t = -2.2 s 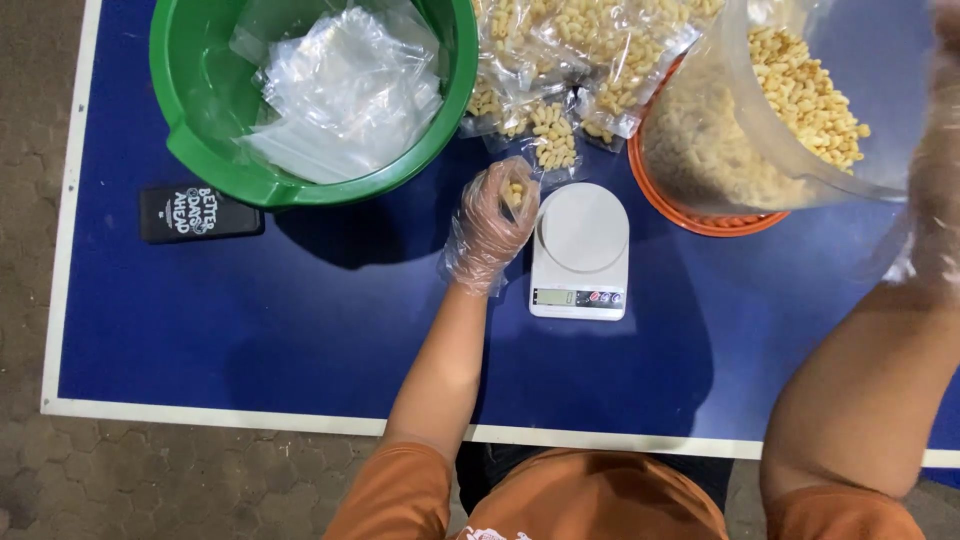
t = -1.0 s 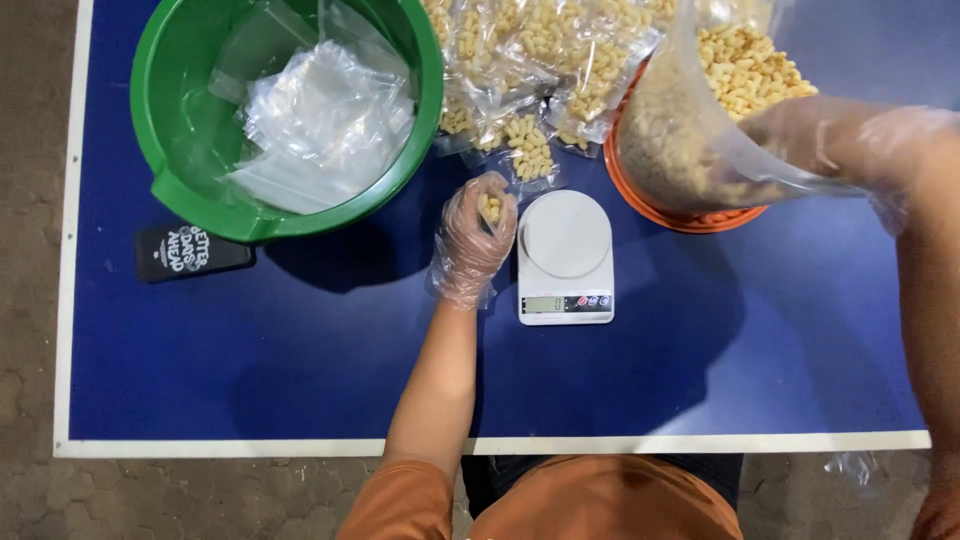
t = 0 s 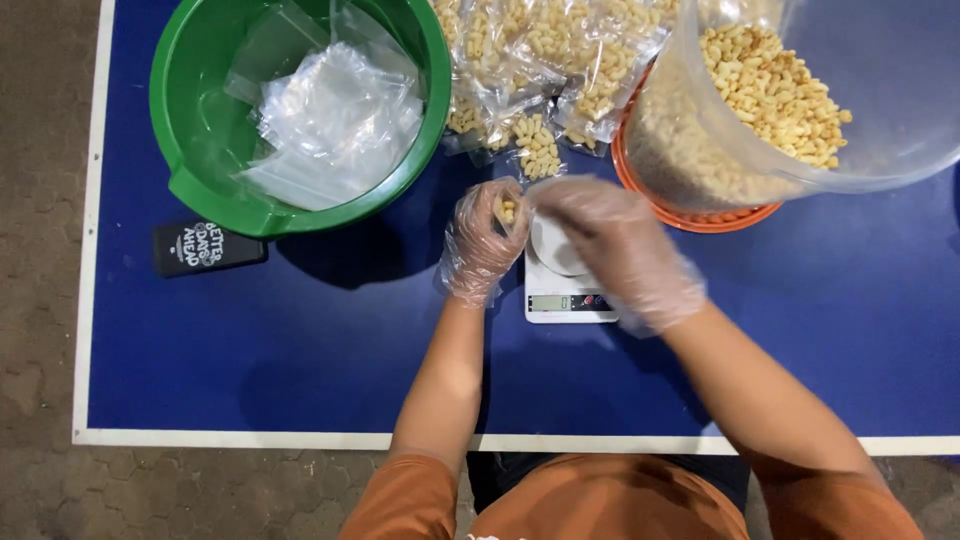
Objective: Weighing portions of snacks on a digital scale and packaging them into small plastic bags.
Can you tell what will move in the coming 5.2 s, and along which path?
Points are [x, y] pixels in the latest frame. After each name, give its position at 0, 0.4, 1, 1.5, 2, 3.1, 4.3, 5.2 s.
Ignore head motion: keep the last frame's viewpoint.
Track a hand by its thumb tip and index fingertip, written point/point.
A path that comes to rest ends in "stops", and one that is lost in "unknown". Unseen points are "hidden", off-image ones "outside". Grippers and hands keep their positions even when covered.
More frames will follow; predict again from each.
small clear bag of yellow snacks: [506, 212] [503, 214] [505, 207] [509, 210] [541, 248] [627, 343] [600, 267] [587, 243]
left hand: [524, 201]/[515, 195] [522, 206]/[510, 194] [523, 192]/[518, 182] [520, 197]/[517, 182] [562, 231]/[555, 202] [643, 333]/[613, 319] [568, 236]/[565, 232] [482, 240]/[500, 249]
right hand: [552, 211]/[530, 199] [524, 207]/[484, 192] [860, 49]/[845, 45] [764, 82]/[752, 73] [570, 272]/[558, 256] [636, 339]/[610, 304] [665, 244]/[659, 247] [662, 253]/[654, 242]

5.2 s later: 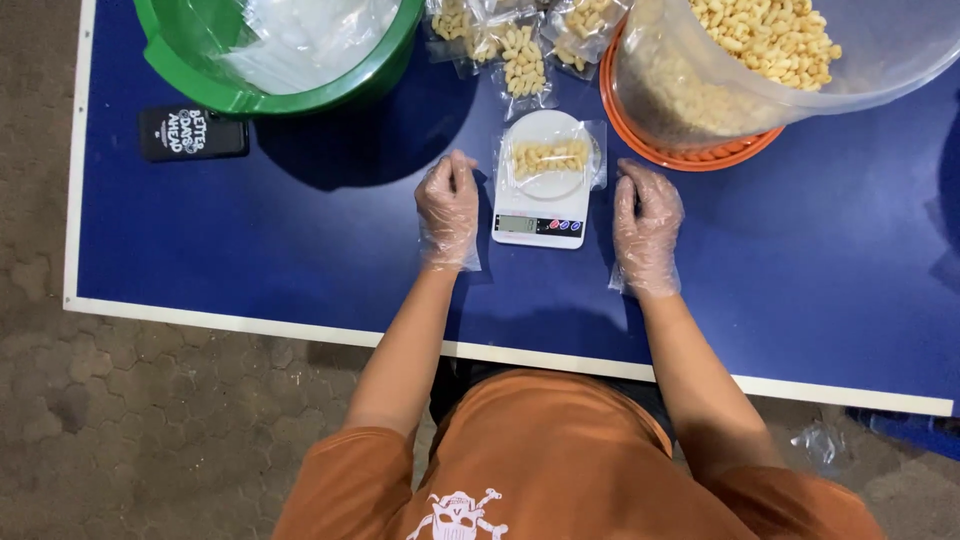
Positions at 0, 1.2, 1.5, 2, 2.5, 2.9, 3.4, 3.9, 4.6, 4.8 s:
small clear bag of yellow snacks: [549, 156] [549, 156] [549, 156] [558, 200] [571, 269] [559, 333] [543, 328] [548, 323] [565, 255] [569, 246]
left hand: [453, 151]/[471, 164] [475, 146]/[476, 173] [484, 148]/[485, 173] [512, 192]/[511, 189] [557, 226]/[551, 229] [571, 293]/[564, 288] [546, 285]/[542, 289] [554, 271]/[548, 282] [580, 273]/[562, 275] [600, 281]/[583, 271]
right hand: [625, 178]/[618, 167] [638, 175]/[627, 171] [615, 176]/[610, 181] [586, 230]/[592, 233] [688, 254]/[625, 239] [568, 291]/[570, 301] [552, 295]/[554, 298] [561, 289]/[551, 287] [562, 252]/[565, 246] [559, 257]/[567, 249]

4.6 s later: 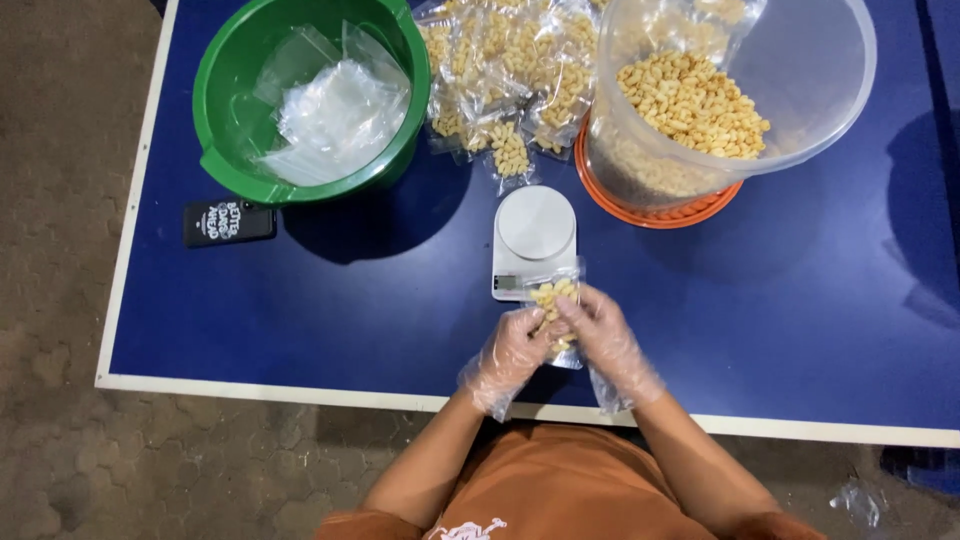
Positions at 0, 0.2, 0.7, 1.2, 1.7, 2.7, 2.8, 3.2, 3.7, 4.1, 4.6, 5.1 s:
small clear bag of yellow snacks: [557, 305] [556, 294] [563, 294] [570, 314] [577, 326] [550, 404] [565, 413] [614, 398] [605, 393] [557, 355] [515, 273] [507, 80]
left hand: [572, 321]/[556, 324] [588, 324]/[572, 317] [594, 311]/[584, 295] [592, 326]/[605, 281] [594, 339]/[607, 291] [566, 347]/[583, 319] [570, 350]/[579, 328] [581, 343]/[570, 337] [588, 326]/[586, 328] [560, 314]/[579, 254] [542, 264]/[519, 210] [554, 65]/[482, 17]
right hand: [554, 302]/[556, 298] [549, 305]/[556, 298] [564, 304]/[584, 249] [587, 311]/[606, 285] [601, 310]/[599, 306] [576, 343]/[564, 343] [576, 344]/[567, 345] [587, 342]/[576, 338] [595, 335]/[592, 328] [582, 299]/[584, 293] [595, 259]/[595, 250] [614, 243]/[609, 234]

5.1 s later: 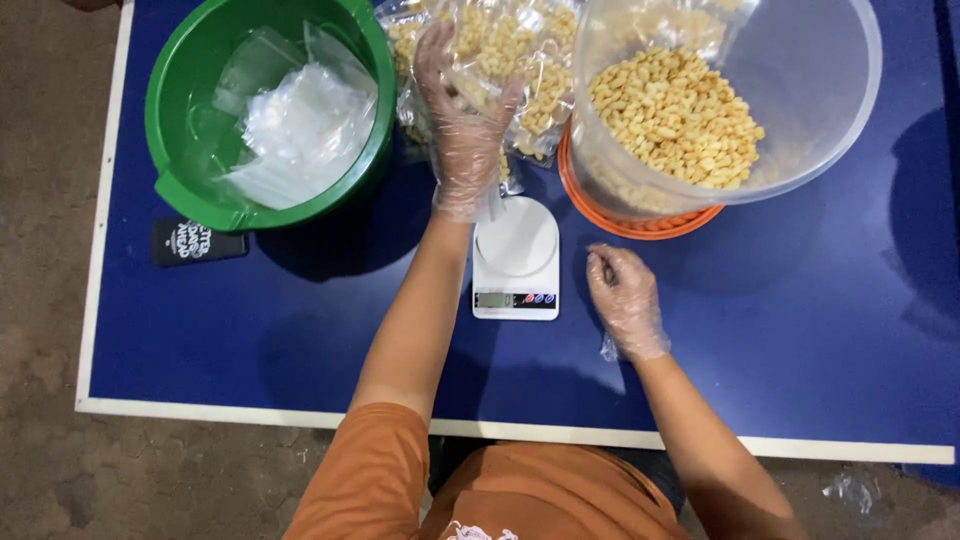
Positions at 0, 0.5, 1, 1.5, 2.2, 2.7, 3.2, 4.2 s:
small clear bag of yellow snacks: [471, 96] [520, 37] hidden hidden hidden hidden hidden hidden
small empty clear plastic bag: hidden hidden hidden hidden hidden [314, 104] [295, 117] [234, 113]
left hand: [521, 79]/[437, 30] [558, 34]/outside [374, 103]/[354, 73] [336, 150]/[280, 117] [345, 185]/[293, 133] [287, 108]/[252, 114] [264, 128]/[222, 117] [140, 73]/[133, 135]

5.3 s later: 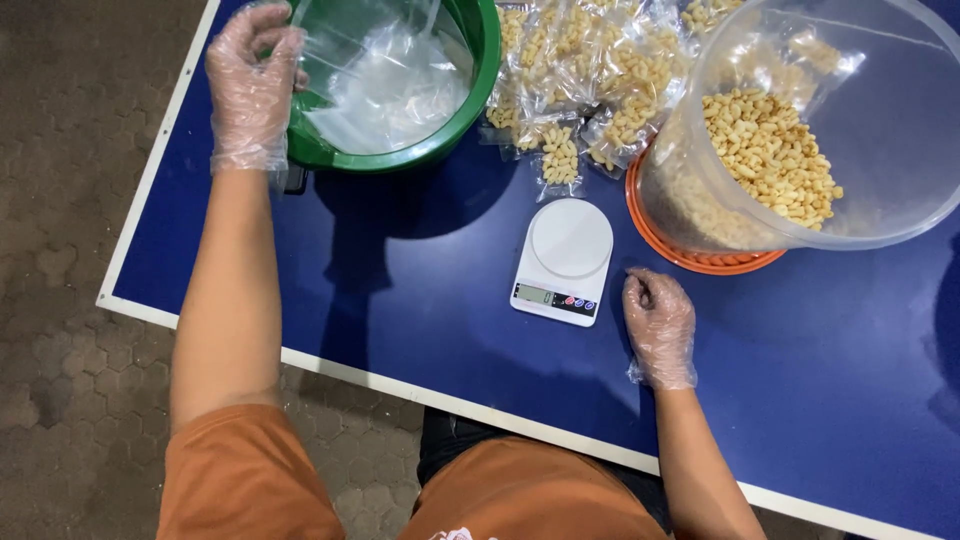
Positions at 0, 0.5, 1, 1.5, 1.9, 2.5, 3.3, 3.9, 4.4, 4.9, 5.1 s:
small empty clear plastic bag: [360, 52] [381, 38] [381, 46] [376, 39] [379, 30] [296, 11] [593, 303] [625, 355] [576, 357] stops
left hand: [298, 32]/[291, 14] [354, 88]/[338, 46] [334, 98]/[329, 103] [327, 61]/[332, 50] [309, 42]/[325, 39] outside [587, 245]/[588, 230] [648, 390]/[629, 300] [599, 378]/[589, 312] [601, 386]/[579, 315] [602, 382]/[577, 313]
right hand: [634, 280]/[630, 272] [634, 281]/[629, 271] [634, 277]/[632, 271] [635, 284]/[632, 272] [636, 281]/[631, 271] [635, 280]/[631, 271] [661, 300]/[642, 291] [648, 361]/[630, 361] [567, 369]/[577, 340] [566, 368]/[559, 343] [571, 369]/[564, 351]

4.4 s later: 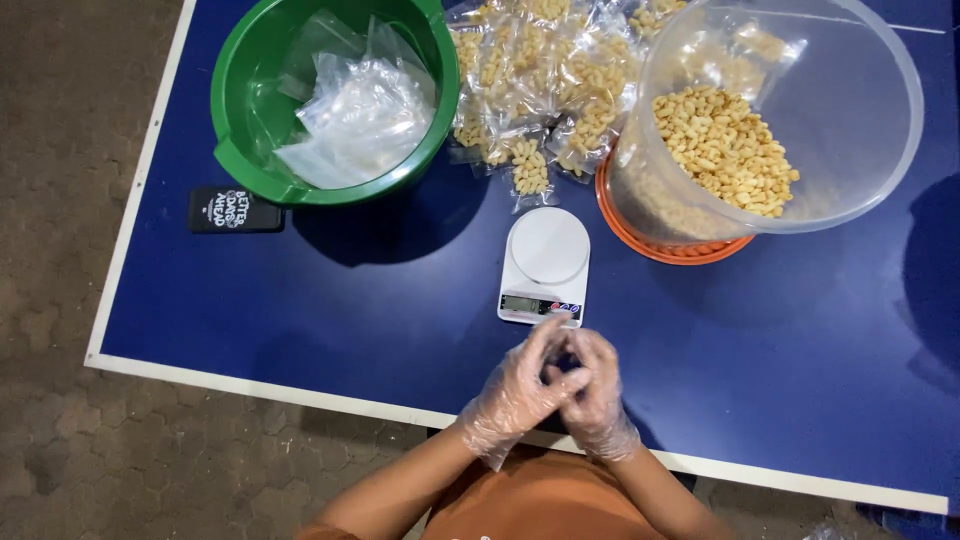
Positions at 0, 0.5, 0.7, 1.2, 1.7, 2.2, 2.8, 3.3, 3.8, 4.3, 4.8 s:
small empty clear plastic bag: [564, 360] [561, 368] [563, 366] [560, 370] [562, 363] [527, 356] [542, 332] [458, 258] [467, 207] [484, 206] [485, 207]
left hand: [588, 378]/[571, 315] [591, 385]/[563, 319] [591, 381]/[561, 316] [588, 392]/[565, 320] [589, 385]/[571, 296] [511, 338]/[542, 231] [573, 349]/[578, 314] [466, 242]/[457, 230] [474, 195]/[464, 179] [498, 199]/[492, 180] [497, 200]/[493, 181]
right hand: [557, 372]/[564, 342] [556, 372]/[545, 348] [560, 372]/[552, 355] [555, 366]/[555, 374] [546, 355]/[549, 350] [561, 333]/[562, 324] [546, 350]/[555, 349] [710, 225]/[705, 198] [762, 218]/[713, 241] [715, 196]/[701, 202] [749, 202]/[701, 176]

